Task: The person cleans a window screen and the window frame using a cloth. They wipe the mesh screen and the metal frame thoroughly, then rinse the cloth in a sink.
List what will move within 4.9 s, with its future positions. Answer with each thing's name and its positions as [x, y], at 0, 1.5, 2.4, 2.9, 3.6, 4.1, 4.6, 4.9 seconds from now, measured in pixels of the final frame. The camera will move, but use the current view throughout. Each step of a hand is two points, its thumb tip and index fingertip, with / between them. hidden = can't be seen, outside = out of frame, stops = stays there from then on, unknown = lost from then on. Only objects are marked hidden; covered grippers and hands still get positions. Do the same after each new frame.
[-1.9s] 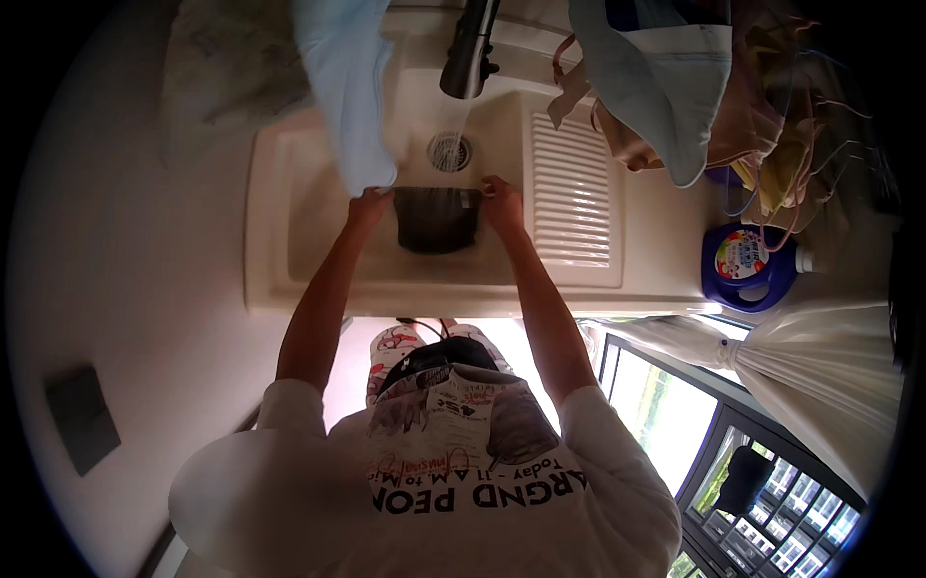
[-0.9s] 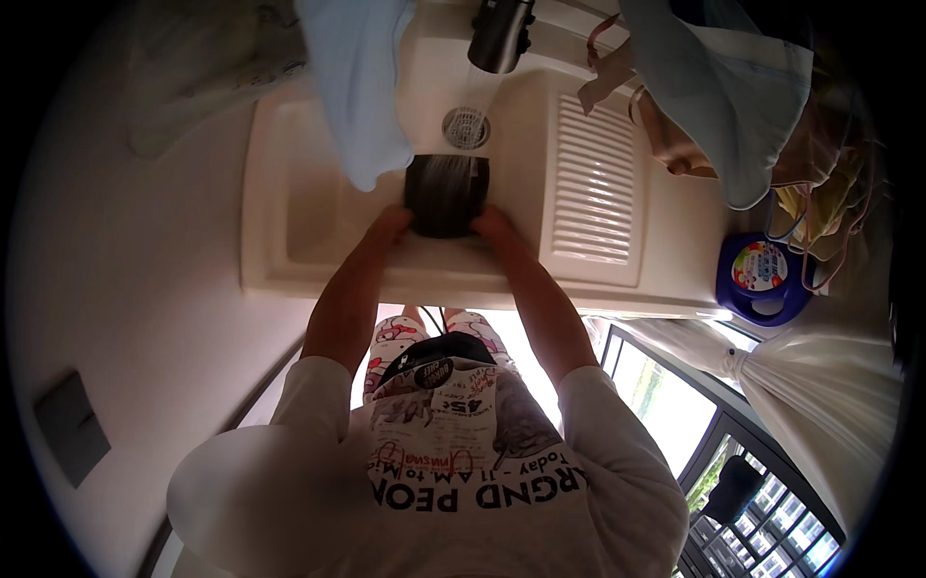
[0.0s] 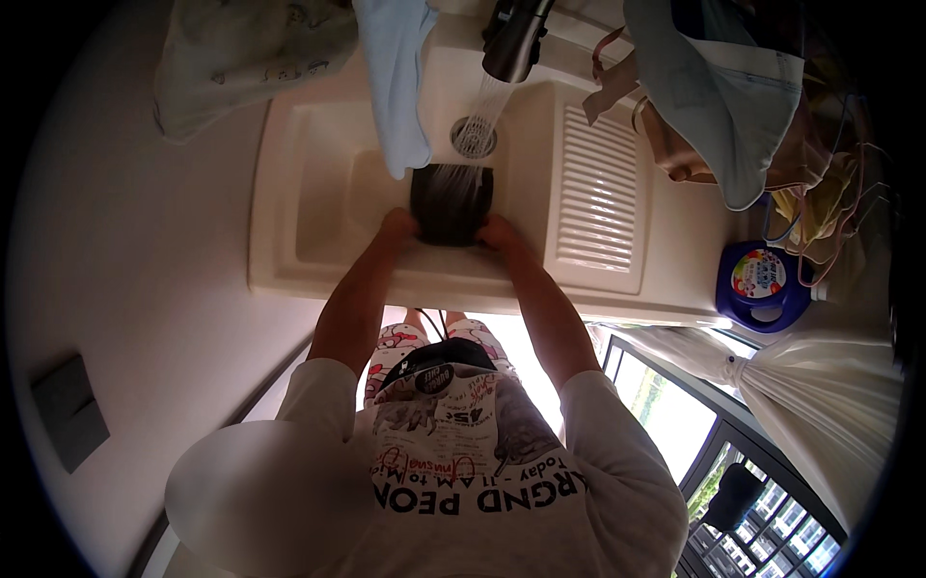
dark grey cleaning cloth: [451, 204] [449, 208] [451, 211] [448, 199] [462, 190] [451, 192] [471, 185] [483, 182]
left hand: [417, 230]/[409, 232] [412, 228]/[406, 236] [428, 213]/[428, 194] [428, 180]/[435, 176] [419, 170]/[432, 178] [425, 175]/[444, 167] [475, 158]/[474, 161] [465, 149]/[465, 152]
right hand: [473, 236]/[473, 231] [471, 245]/[477, 244] [470, 222]/[474, 193] [468, 219]/[469, 211] [476, 179]/[474, 182] [489, 155]/[473, 156] [487, 163]/[469, 155] [490, 149]/[459, 149]

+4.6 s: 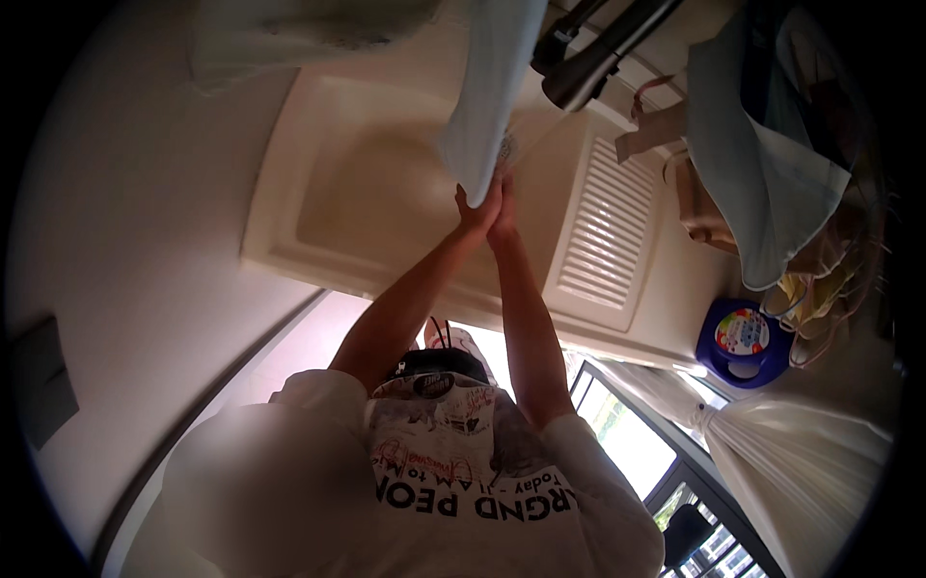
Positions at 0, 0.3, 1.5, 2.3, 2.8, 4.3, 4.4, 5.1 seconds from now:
dark grey cleaning cloth: [480, 192] [493, 191] hidden hidden hidden [435, 196] [425, 199] hidden
left hand: [490, 167]/[488, 168] [481, 156]/[479, 158] [483, 147]/[485, 163] [483, 186]/[471, 156] [418, 168]/[427, 176] [453, 173]/[445, 184] [441, 170]/[436, 179] [391, 161]/[385, 190]
right hand: [500, 173]/[482, 161] [506, 160]/[475, 154] [539, 116]/[538, 112] [481, 173]/[455, 172] [475, 160]/[480, 180] [475, 224]/[483, 210] [458, 233]/[466, 222] [526, 154]/[546, 135]

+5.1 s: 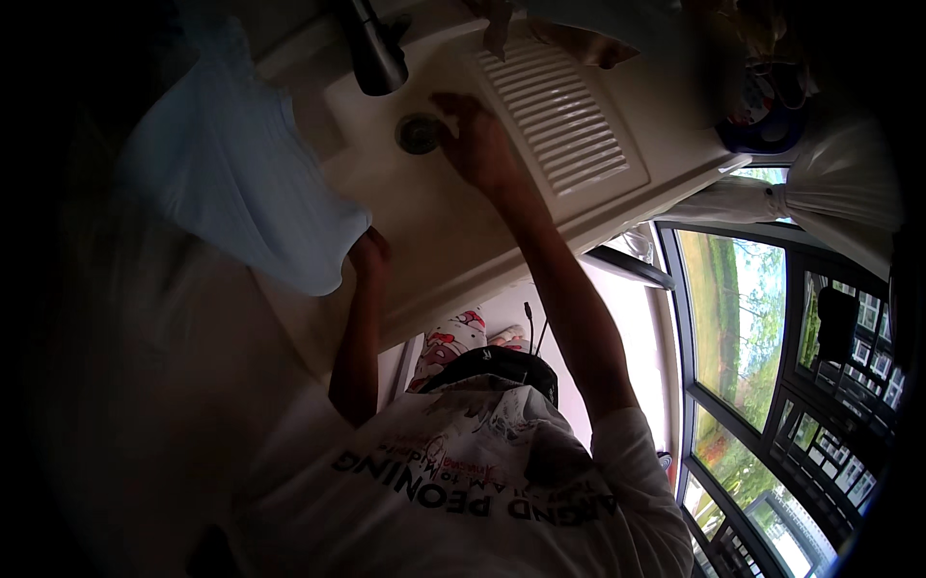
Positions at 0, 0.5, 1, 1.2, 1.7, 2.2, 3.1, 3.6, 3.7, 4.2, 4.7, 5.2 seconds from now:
dark grey cleaning cloth: hidden hidden hidden hidden [359, 270] [359, 272] [357, 275] [357, 275] [357, 275] [356, 277] [359, 278] [402, 255]
dark metal pull-out faucet sprayer: [378, 64] [378, 64] [378, 64] [372, 60] [384, 78] [383, 88] [407, 125] [434, 96] [428, 92] [396, 56] [413, 63] [413, 63]
left hand: [357, 214]/[372, 238] [356, 260]/[365, 283] [350, 260]/[363, 277] [349, 259]/[363, 277] [345, 257]/[361, 275] [342, 258]/[360, 275] [337, 257]/[357, 271] [336, 259]/[358, 273] [336, 259]/[358, 273] [336, 260]/[357, 276] [340, 254]/[360, 268] [381, 218]/[392, 249]
right hand: [437, 125]/[436, 97] [433, 37]/[425, 21] outside [352, 31]/[348, 22] [357, 80]/[366, 70] [353, 94]/[354, 81] [388, 102]/[382, 96] [410, 90]/[414, 86] [405, 89]/[411, 84] [355, 37]/[365, 35] [409, 34]/[408, 31] [427, 47]/[410, 42]

